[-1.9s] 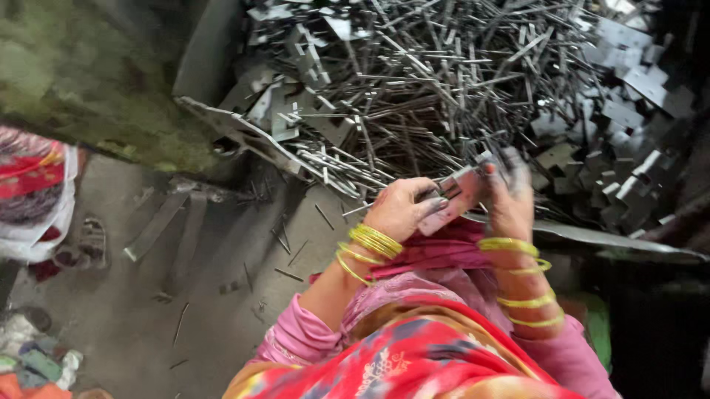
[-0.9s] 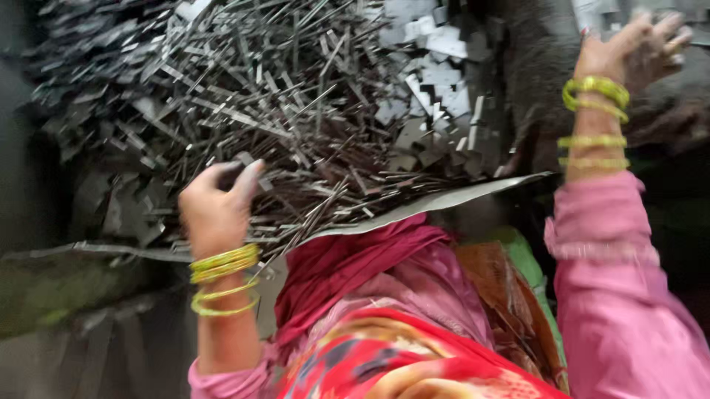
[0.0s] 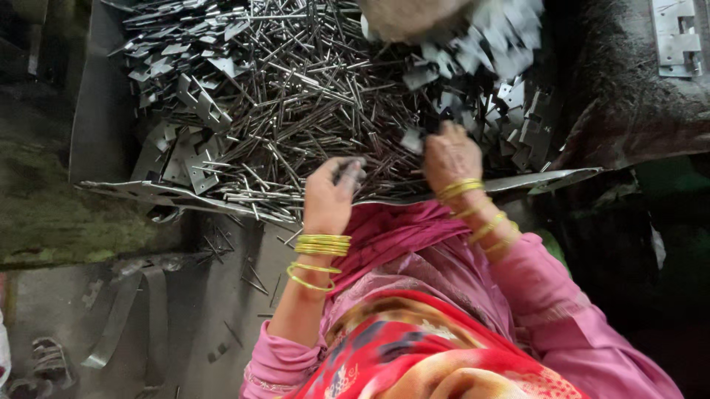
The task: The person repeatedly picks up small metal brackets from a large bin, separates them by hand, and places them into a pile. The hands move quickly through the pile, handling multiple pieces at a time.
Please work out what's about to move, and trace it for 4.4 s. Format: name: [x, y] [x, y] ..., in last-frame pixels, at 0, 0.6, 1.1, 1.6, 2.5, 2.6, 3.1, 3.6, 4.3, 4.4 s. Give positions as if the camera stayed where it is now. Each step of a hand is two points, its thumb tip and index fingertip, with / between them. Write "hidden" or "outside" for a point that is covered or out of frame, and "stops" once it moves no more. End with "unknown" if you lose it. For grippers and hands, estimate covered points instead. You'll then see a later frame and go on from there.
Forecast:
steel hinge bracket: [456, 138] [484, 165] [425, 172] [371, 214] [605, 58] [615, 37] [630, 34] stops
steel hinge bracket: hidden hidden hidden hidden [188, 165] [190, 155] [396, 185] [387, 113] [496, 152] [480, 153]
left hand: [358, 166]/[364, 164] [408, 157]/[398, 157] [404, 182]/[396, 169] [361, 220]/[367, 202] [193, 176]/[176, 175] [195, 172]/[179, 168] [396, 189]/[398, 177] [347, 171]/[347, 163] [446, 97]/[437, 93] [440, 104]/[436, 95]
right hand: [433, 151]/[436, 151] [485, 149]/[478, 143] [418, 166]/[414, 164] [399, 194]/[394, 168] [595, 69]/[639, 61] [608, 52]/[658, 41] [396, 207]/[376, 184] [380, 121]/[387, 116] [493, 146]/[491, 133] [479, 143]/[465, 133]

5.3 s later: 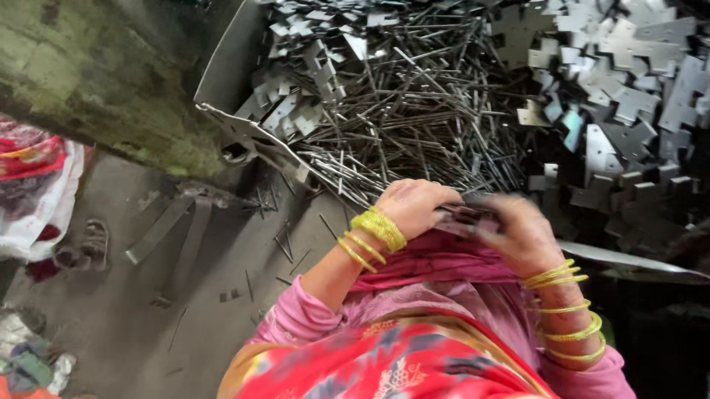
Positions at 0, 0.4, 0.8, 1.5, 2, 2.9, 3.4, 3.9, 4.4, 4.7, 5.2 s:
steel hinge bracket: [466, 218] [501, 207] outside outside stops
steel hinge bracket: hidden [319, 73] [313, 42] [608, 192] [558, 129] [631, 218] [527, 209] [512, 197] [494, 190] [503, 222] [594, 193]
notched steel hinge leaf: hidden hidden hidden hidden hidden [542, 170] [517, 171] [496, 192] [480, 191] [519, 192] [594, 193]
left hand: [445, 213]/[456, 200] [322, 85]/[305, 89] [317, 80]/[305, 78] [574, 215]/[574, 204] [495, 207]/[494, 200] [530, 171]/[530, 163] [506, 160]/[509, 146] [517, 188]/[517, 157] [477, 206]/[465, 183] [477, 230]/[482, 220] [530, 203]/[526, 158]
right hand: [475, 224]/[482, 196] [505, 221]/[508, 212] outside [601, 189]/[565, 176] [540, 148]/[537, 151] [673, 205]/[651, 192] [521, 197]/[519, 185] [522, 189]/[506, 178] [488, 191]/[487, 174] [518, 220]/[547, 185] [622, 223]/[619, 202]

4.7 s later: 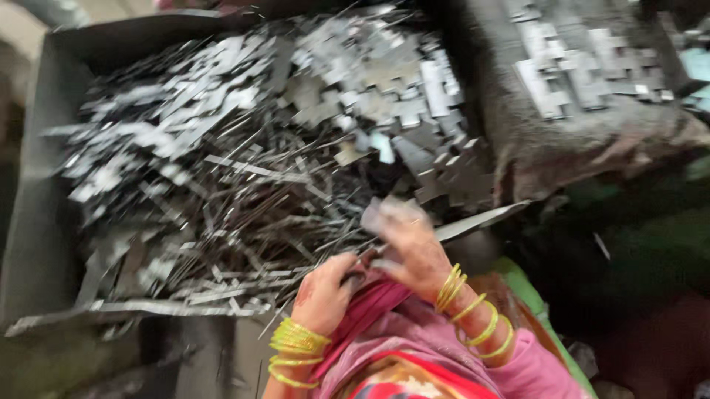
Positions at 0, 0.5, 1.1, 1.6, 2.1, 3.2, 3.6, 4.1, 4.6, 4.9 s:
steel hinge bracket: [372, 260] [415, 200] [574, 7] hidden hidden hidden hidden hidden hidden hidden
notched steel hinge leaf: [368, 229] [415, 200] [574, 7] hidden hidden hidden hidden hidden hidden hidden
bunch of flat hinge plates: hidden hidden hidden hidden [103, 259] [152, 192] [268, 180] stops
bunch of flat hinge plates: hidden hidden hidden hidden hidden hidden [143, 270] [160, 266] [142, 257] [138, 264]
left hand: [358, 279]/[358, 267] [377, 236]/[351, 205] [367, 239]/[362, 221] [371, 230]/[366, 217] [121, 250]/[103, 265] [126, 197]/[108, 187] [156, 257]/[122, 271] [169, 278]/[142, 281] [161, 259]/[126, 269] [136, 270]/[120, 271]
right hand: [380, 253]/[380, 215] [446, 210]/[435, 197] [575, 15]/[613, 1] [387, 218]/[396, 200] [388, 224]/[393, 217] [384, 228]/[394, 225] [384, 233]/[391, 230] [384, 234]/[388, 229] [372, 227]/[379, 222] [369, 225]/[376, 221]

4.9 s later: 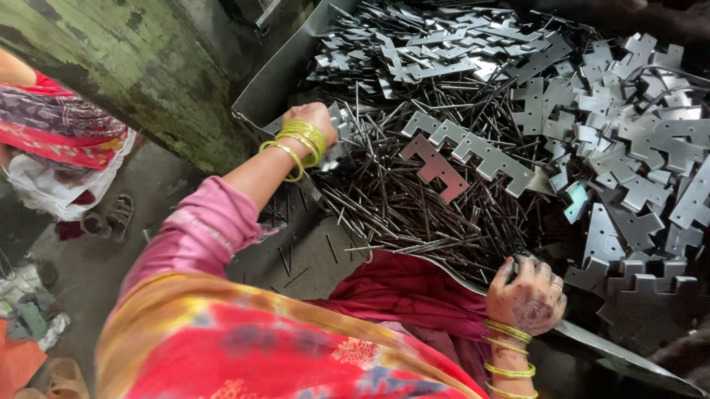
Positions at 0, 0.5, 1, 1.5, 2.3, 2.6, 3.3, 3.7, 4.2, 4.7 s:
bunch of flat hinge plates: [331, 133] [434, 125] [436, 196] [436, 196] [436, 196] [436, 196] hidden hidden hidden hidden
bunch of flat hinge plates: hidden hidden hidden [312, 125] [319, 110] [438, 156] [501, 204] stops
steel hinge bracket: hidden hidden hidden hidden hidden hidden hidden [554, 260] [549, 232] [560, 226]
left hand: [328, 136]/[318, 128] [427, 135]/[417, 108] [309, 100]/[289, 95] [316, 120]/[302, 126] [302, 106]/[293, 100] [398, 137]/[396, 130] [430, 175]/[431, 168] [467, 186]/[472, 179] [512, 200]/[518, 195] [539, 205]/[544, 200]
right hand: [511, 258]/[521, 261] [519, 261]/[528, 265] [522, 279]/[529, 281] [525, 298]/[530, 294] [503, 258]/[515, 259] [515, 257]/[525, 259] [524, 254]/[540, 223] [558, 276]/[563, 264] [550, 244]/[554, 245] [553, 245]/[560, 246]

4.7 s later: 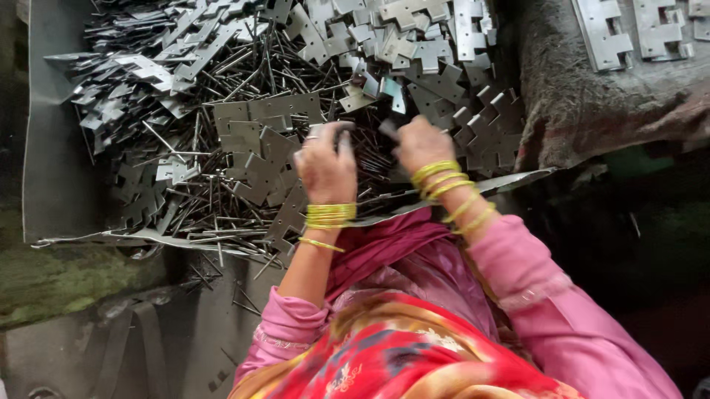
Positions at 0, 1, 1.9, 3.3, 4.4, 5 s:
steel hinge bracket: [389, 130] [506, 181] [445, 185] [624, 49] stops
steel hinge bracket: hidden hidden hidden [473, 158] [591, 130] [493, 202]
left hand: [347, 135]/[348, 128] [449, 127]/[432, 125] [426, 202]/[424, 189] [422, 189]/[418, 176] [403, 166]/[400, 160] [404, 167]/[400, 162]
right hand: [401, 146]/[406, 143] [508, 163]/[503, 147] [458, 175]/[478, 145] [460, 143]/[447, 129] [582, 118]/[578, 114] [483, 181]/[477, 168]

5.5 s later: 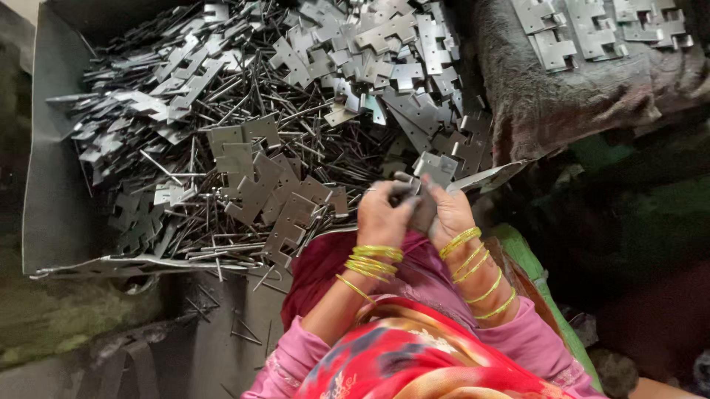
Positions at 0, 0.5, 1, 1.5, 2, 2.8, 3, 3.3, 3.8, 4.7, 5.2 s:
steel hinge bracket: [429, 188] [388, 215] outside outside [540, 26] [540, 26] [540, 26] [540, 26] [540, 26] [540, 26] hidden
steel hinge bracket: hidden hidden [263, 205] [273, 178] [310, 206] [517, 140] [505, 171] [462, 179] [430, 192] [444, 165] [540, 6]
notched steel hinge leaf: hidden hidden hidden hidden hidden hidden hidden hidden [272, 198] [272, 198] [246, 202]
left hand: [413, 200]/[404, 187] [376, 220]/[380, 201] [249, 219]/[215, 202] [268, 183]/[248, 161] [312, 208]/[310, 196] [419, 119]/[425, 100] [429, 118]/[433, 113] [406, 130]/[406, 124] [419, 176]/[410, 157] [299, 232]/[269, 208] [252, 194]/[238, 181]
right hand: [433, 174]/[421, 170] [419, 215]/[412, 193] [552, 36]/[583, 31] [509, 26]/outside [394, 158]/[397, 157] [518, 114]/[507, 124] [504, 146]/[498, 139] [452, 166]/[448, 155] [442, 176]/[422, 174] [454, 175]/[460, 154] [535, 19]/[571, 1]

